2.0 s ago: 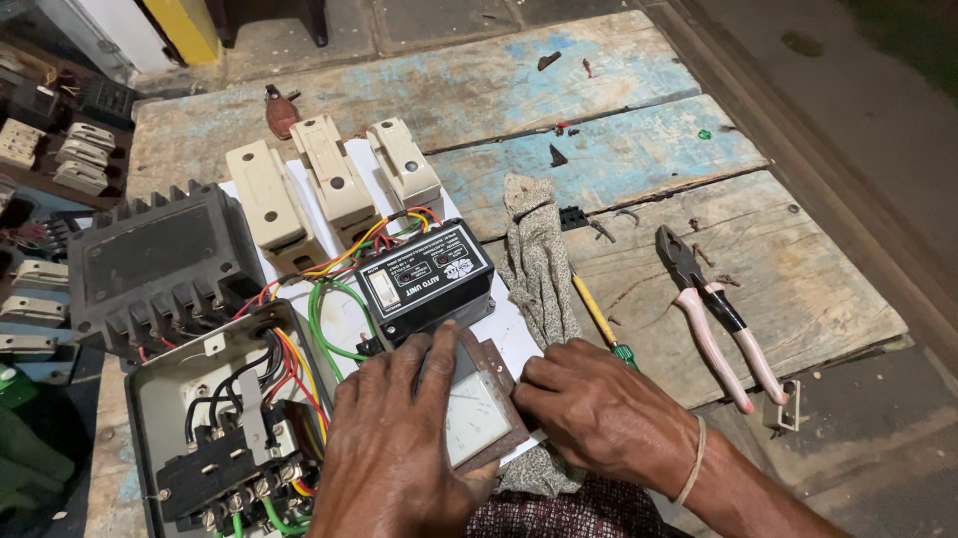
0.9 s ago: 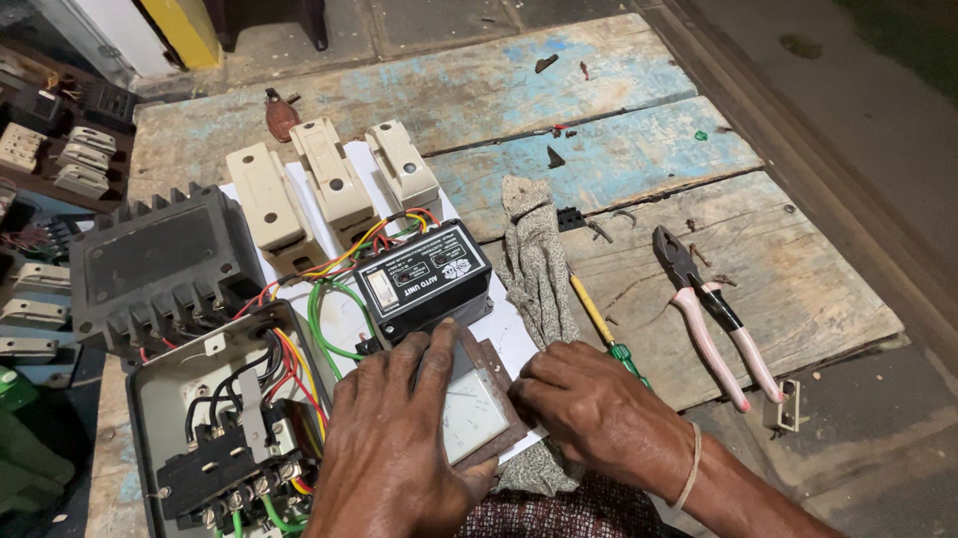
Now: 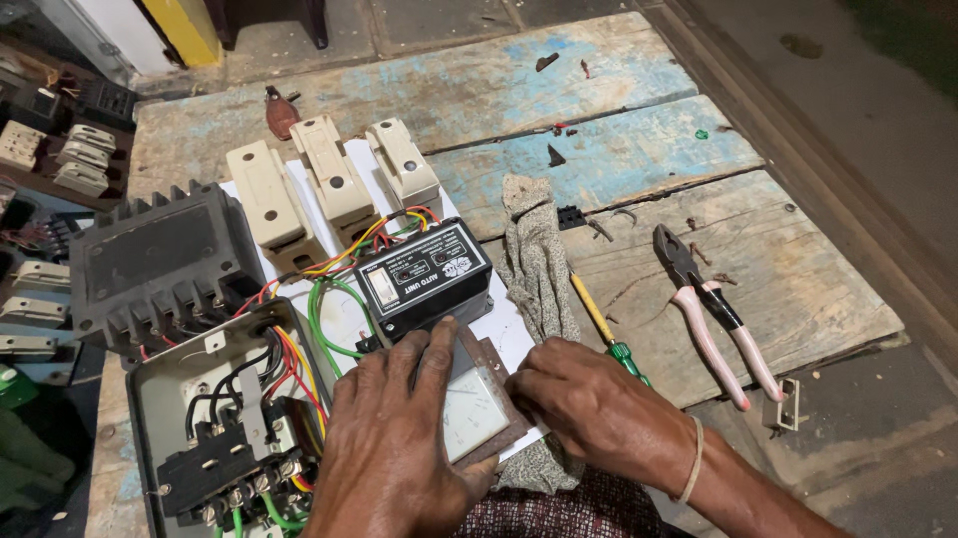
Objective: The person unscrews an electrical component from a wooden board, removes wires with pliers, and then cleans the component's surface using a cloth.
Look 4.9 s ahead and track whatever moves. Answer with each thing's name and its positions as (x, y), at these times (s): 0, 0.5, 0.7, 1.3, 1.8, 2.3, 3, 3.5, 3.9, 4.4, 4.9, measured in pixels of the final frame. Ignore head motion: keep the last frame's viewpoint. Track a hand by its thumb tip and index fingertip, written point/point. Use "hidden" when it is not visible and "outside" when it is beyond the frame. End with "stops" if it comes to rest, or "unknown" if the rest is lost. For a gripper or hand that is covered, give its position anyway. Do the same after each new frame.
analog meter with rusty metal bracket: (473, 400) (472, 400) (473, 401) (466, 410) (466, 414) (464, 416) (450, 414) (437, 419) (428, 424) (413, 412) (436, 410)
grey knitted cloth: (539, 276) (539, 276) (539, 276) (541, 285) (544, 317) (597, 366) (569, 414) (509, 393) (477, 408) (467, 380) (458, 343)
left hand: (486, 467)/(440, 312) (480, 471)/(437, 314) (481, 468)/(430, 312) (475, 478)/(423, 319) (473, 470)/(427, 318) (473, 480)/(431, 324) (467, 471)/(416, 329) (472, 467)/(420, 331) (451, 469)/(413, 328) (446, 452)/(405, 328) (459, 461)/(404, 329)
right hand: (535, 417)/(519, 389) (538, 404)/(528, 389) (598, 328)/(594, 329) (575, 309)/(563, 285) (559, 304)/(552, 311) (636, 278)/(622, 279) (582, 359)/(572, 361) (538, 356)/(532, 341) (495, 452)/(496, 430) (497, 439)/(498, 423) (456, 292)/(461, 291)

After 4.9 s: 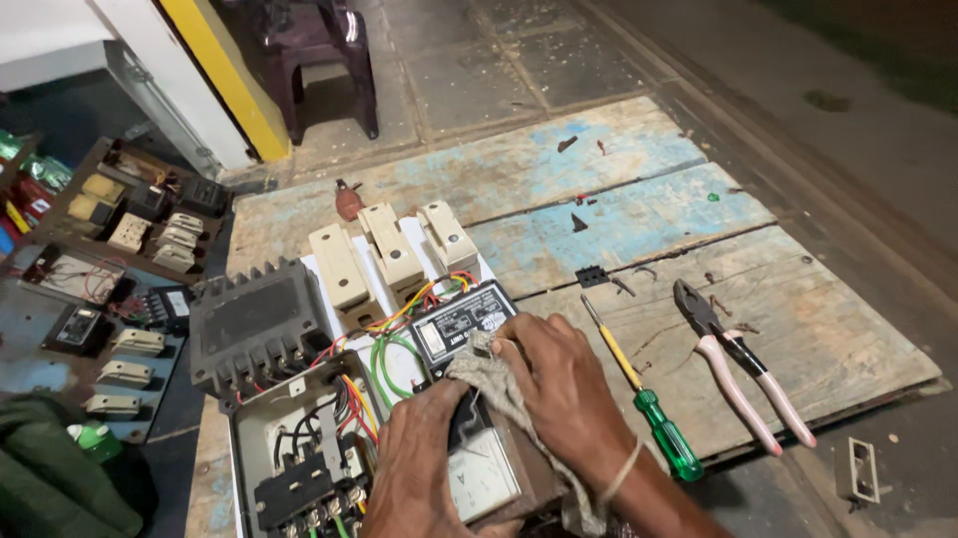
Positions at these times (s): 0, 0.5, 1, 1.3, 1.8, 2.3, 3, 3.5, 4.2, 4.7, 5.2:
analog meter with rusty metal bracket: (484, 456) (478, 460) (484, 450) (482, 457) (488, 441) (491, 438) (493, 454) (476, 403) (485, 430) (493, 453) (509, 448)
grey knitted cloth: (501, 392) (519, 445) (565, 458) (561, 455) (578, 466) (564, 462) (562, 463) (511, 431) outside (575, 478) (609, 474)
left hand: (506, 506)/(455, 382) (520, 505)/(457, 384) (515, 495)/(450, 379) (512, 497)/(452, 376) (513, 507)/(461, 376) (515, 497)/(455, 370) outside/(437, 382) (481, 507)/(440, 400) (443, 512)/(432, 377) outside/(454, 384) (512, 529)/(465, 408)
right hand: (498, 349)/(502, 347) (513, 389)/(521, 375) (595, 512)/(589, 495) (563, 395)/(541, 352) (581, 413)/(578, 404) (571, 494)/(581, 479) (571, 467)/(564, 429) (485, 505)/(480, 481) (441, 475)/(433, 455) (592, 451)/(585, 423) (633, 393)/(641, 393)

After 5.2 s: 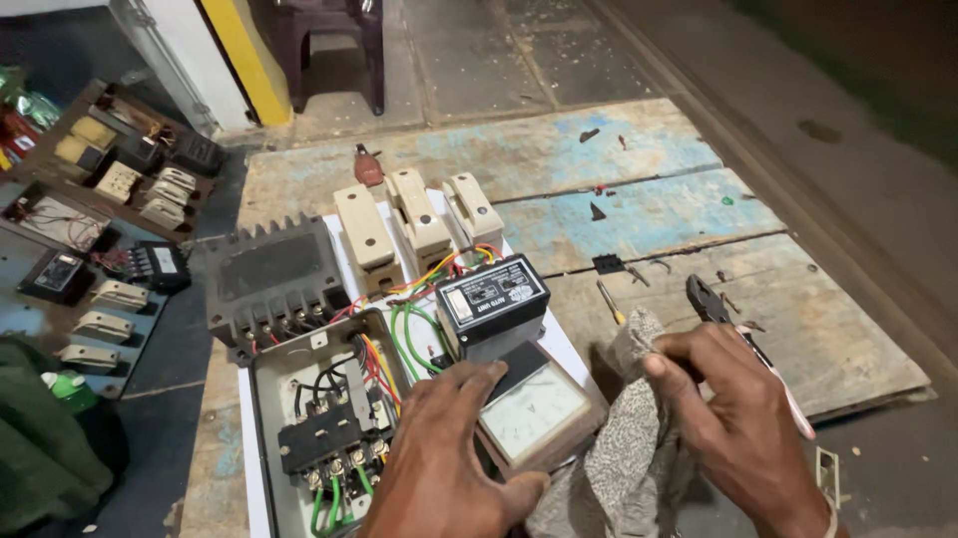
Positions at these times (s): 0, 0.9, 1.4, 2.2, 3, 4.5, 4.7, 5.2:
analog meter with rusty metal bracket: (536, 407) (531, 361) (538, 357) (512, 363) (510, 375) (517, 378) (512, 363) (506, 418)
grey knitted cloth: (626, 441) (674, 424) (617, 440) (556, 378) (554, 380) (598, 381) (586, 357) (543, 340)
left hand: (536, 481)/(493, 367) (528, 362)/(493, 331) (492, 326)/(471, 314) (493, 332)/(478, 334) (490, 337)/(482, 345) (492, 338)/(488, 342) (492, 336)/(488, 345) (485, 339)/(484, 353)
right hand: (657, 367)/(662, 369) (739, 320)/(710, 306) (733, 424)/(679, 383) (554, 439)/(555, 384) (573, 394)/(570, 342) (651, 357)/(637, 342) (626, 397)/(598, 358) (533, 425)/(518, 382)

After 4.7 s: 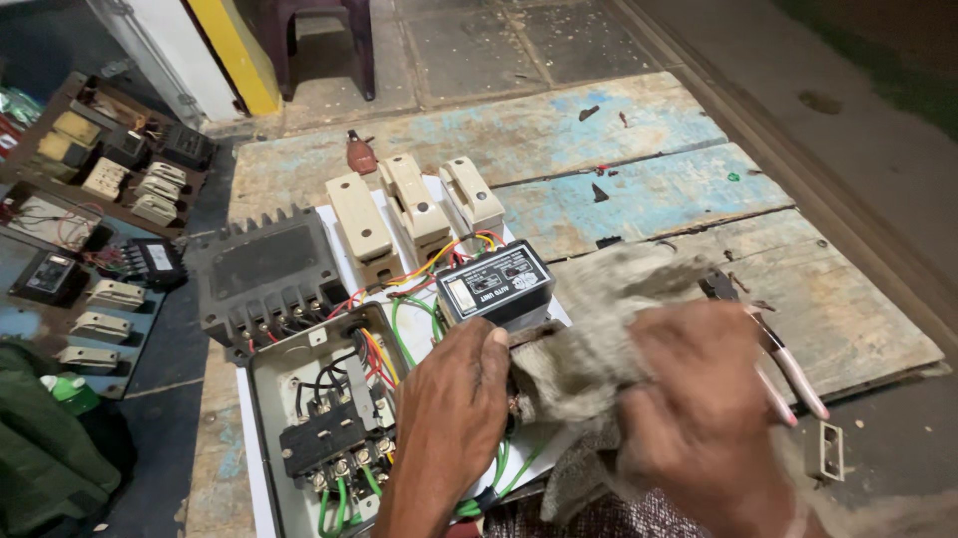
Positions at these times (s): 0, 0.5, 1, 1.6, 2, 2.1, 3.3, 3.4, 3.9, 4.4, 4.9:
analog meter with rusty metal bracket: (518, 359) (514, 416) (515, 399) (522, 387) (549, 373) (554, 365) (532, 381) (530, 380) (519, 380) (541, 372) (518, 376)
grey knitted cloth: (596, 351) (550, 334) (545, 347) (579, 363) (822, 457) (882, 483) (584, 371) (588, 363) (589, 372) (576, 401) (595, 351)
left hand: (496, 332)/(492, 340) (489, 336)/(489, 349) (492, 337)/(489, 354) (497, 338)/(485, 357) (489, 330)/(480, 350) (493, 329)/(481, 343) (509, 351)/(504, 346) (508, 350)/(505, 344) (508, 355)/(500, 358) (498, 350)/(494, 346) (506, 353)/(500, 350)
right hand: (639, 391)/(608, 352) (542, 422)/(525, 379) (566, 394)/(558, 367) (619, 415)/(613, 400) (952, 392)/(930, 360) (818, 423)/(805, 394) (550, 413)/(549, 364) (548, 415)/(552, 362) (547, 414)/(549, 361) (569, 435)/(575, 421) (549, 403)/(540, 351)

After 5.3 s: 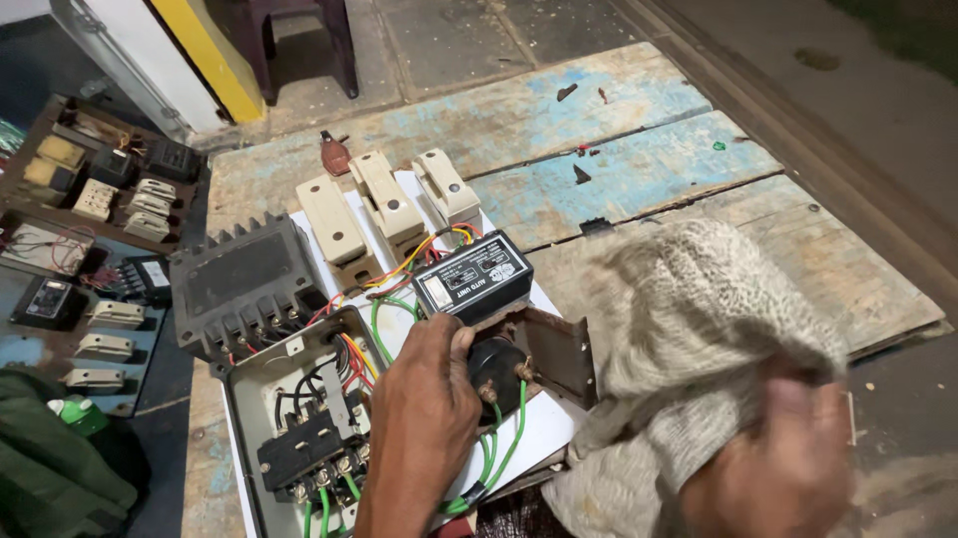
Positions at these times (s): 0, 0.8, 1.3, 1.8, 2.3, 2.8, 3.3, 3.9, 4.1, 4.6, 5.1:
analog meter with rusty metal bracket: (516, 362) (487, 364) (492, 368) (495, 367) (551, 349) (538, 344) (466, 399) (472, 377) (458, 423) (512, 388) (568, 350)
grey knitted cloth: (689, 359) (556, 382) (556, 393) (566, 415) (506, 374) (498, 369) (519, 321) (508, 410) (498, 332) (497, 326) (509, 329)
left hand: (461, 336)/(457, 334) (454, 338)/(452, 344) (454, 340)/(456, 339) (452, 332)/(450, 340) (457, 322)/(450, 321) (458, 322)/(453, 324) (448, 321)/(452, 326) stops
right hand: (788, 387)/(755, 349) (541, 446)/(556, 405) (543, 434)/(542, 418) (582, 423)/(584, 397) (466, 459)/(463, 438) (477, 443)/(477, 433) (455, 416)/(448, 370) (510, 373)/(511, 334) (478, 426)/(451, 384) (469, 432)/(446, 397) (484, 453)/(444, 427)

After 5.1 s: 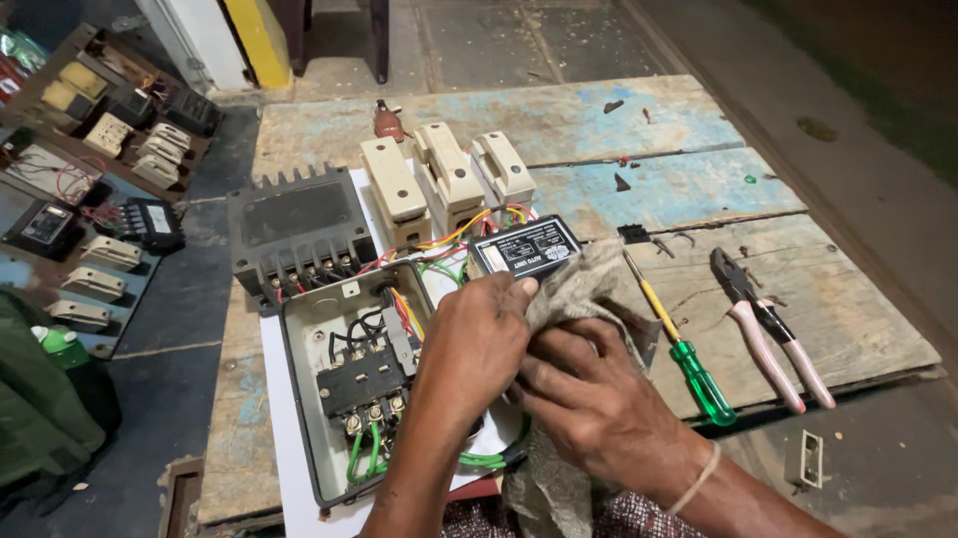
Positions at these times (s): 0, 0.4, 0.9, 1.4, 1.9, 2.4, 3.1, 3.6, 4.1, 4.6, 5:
analog meter with rusty metal bracket: (635, 329) (563, 343) (538, 341) (544, 332) (557, 335) (540, 335) (554, 329) (554, 336) (573, 338) stops
grey knitted cloth: (587, 299) (666, 364) (609, 331) (600, 327) (595, 393) (587, 332) (579, 366) (595, 368) (689, 393) (610, 380) (604, 389)
right hand: (545, 412)/(516, 381) (742, 318)/(731, 303) (556, 401)/(582, 331) (587, 394)/(614, 311) (594, 382)/(624, 337) (556, 384)/(568, 305) (572, 428)/(583, 366) (615, 397)/(642, 337) (783, 398)/(803, 356) (579, 416)/(625, 361) (584, 432)/(629, 368)

